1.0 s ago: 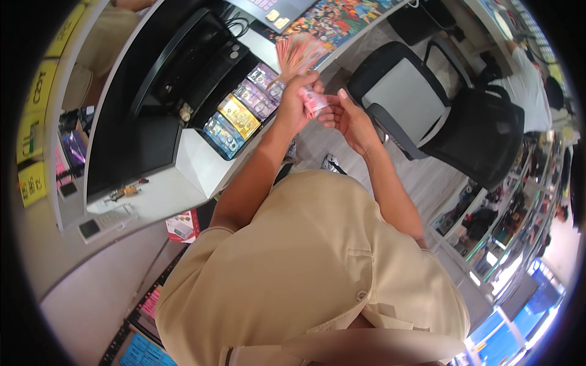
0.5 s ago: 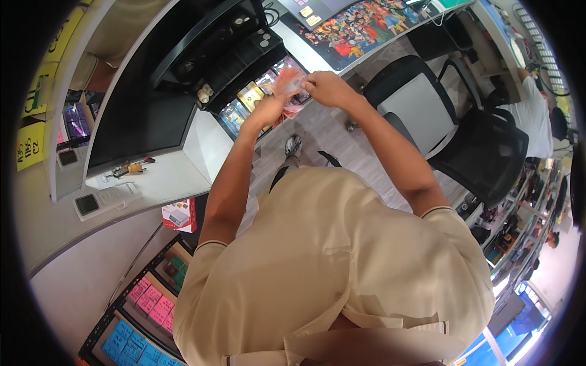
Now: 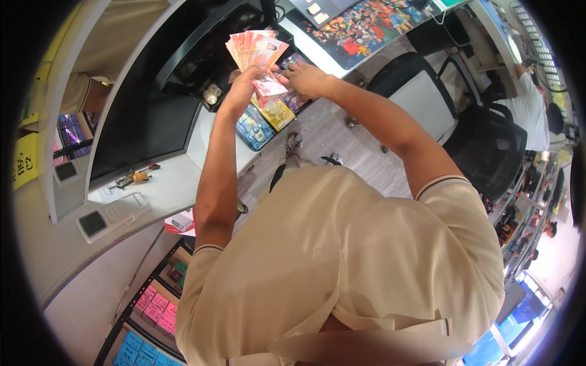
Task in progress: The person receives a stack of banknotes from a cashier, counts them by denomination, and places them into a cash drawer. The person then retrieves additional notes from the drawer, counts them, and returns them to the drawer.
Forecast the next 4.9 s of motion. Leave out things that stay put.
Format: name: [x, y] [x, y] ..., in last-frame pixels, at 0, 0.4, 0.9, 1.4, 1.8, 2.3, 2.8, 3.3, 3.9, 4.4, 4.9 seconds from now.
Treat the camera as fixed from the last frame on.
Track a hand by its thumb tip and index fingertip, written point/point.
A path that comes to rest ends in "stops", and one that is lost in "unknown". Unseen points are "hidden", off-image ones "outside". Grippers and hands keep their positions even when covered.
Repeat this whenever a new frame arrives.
stack of orange and red banknotes: [259, 59] [285, 82] [284, 83] [269, 84] [270, 91] [269, 83] [275, 73] [314, 62] [297, 50] [311, 77] [323, 91]
purple banknote: [322, 75] [326, 75] [334, 98] [326, 107] [329, 103] [316, 90] [316, 90] [347, 91] [310, 77] hidden hidden
left hand: [263, 68]/[277, 67] [288, 94]/[298, 98] [303, 86]/[309, 82] [297, 86]/[295, 81] [292, 92]/[289, 87] [291, 91]/[291, 84] [293, 86]/[292, 84] [316, 76]/[317, 84] [303, 64]/[308, 73] [311, 69]/[333, 66] [306, 66]/[298, 44]
right hand: [297, 96]/[289, 87] [336, 82]/[332, 76] [355, 110]/[345, 97] [339, 109]/[334, 105] [345, 105]/[353, 97] [329, 109]/[333, 94] [340, 109]/[342, 105] [357, 112]/[362, 109] [311, 90]/[317, 80] [345, 97]/[327, 99] [351, 107]/[338, 96]

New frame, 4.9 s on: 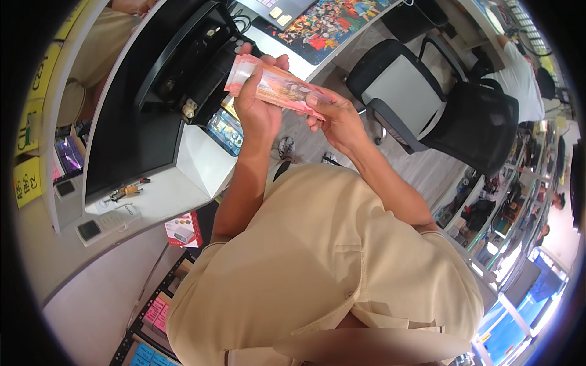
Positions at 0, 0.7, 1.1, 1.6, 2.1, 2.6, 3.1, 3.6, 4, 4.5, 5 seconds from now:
stack of orange and red banknotes: [277, 88] [287, 103] [283, 89] [258, 91] [257, 94] [254, 90] [262, 97] hidden hidden hidden hidden
left hand: [256, 67]/[250, 49] [276, 86]/[267, 82] [250, 79]/[255, 81] [232, 76]/[247, 85] [246, 84]/[254, 93] [245, 85]/[253, 93] [252, 77]/[252, 66] [252, 73]/[246, 51] [296, 97]/[289, 74] [420, 214]/[418, 208] [432, 276]/[430, 272]
right hand: [311, 98]/[300, 91] [304, 133]/[306, 114] [309, 111]/[313, 109] [278, 104]/[280, 101] [263, 111]/[274, 103] [257, 100]/[263, 100] [325, 116]/[325, 112] [356, 133]/[355, 131] [398, 189]/[397, 185] [419, 241]/[417, 237] [425, 301]/[421, 296]

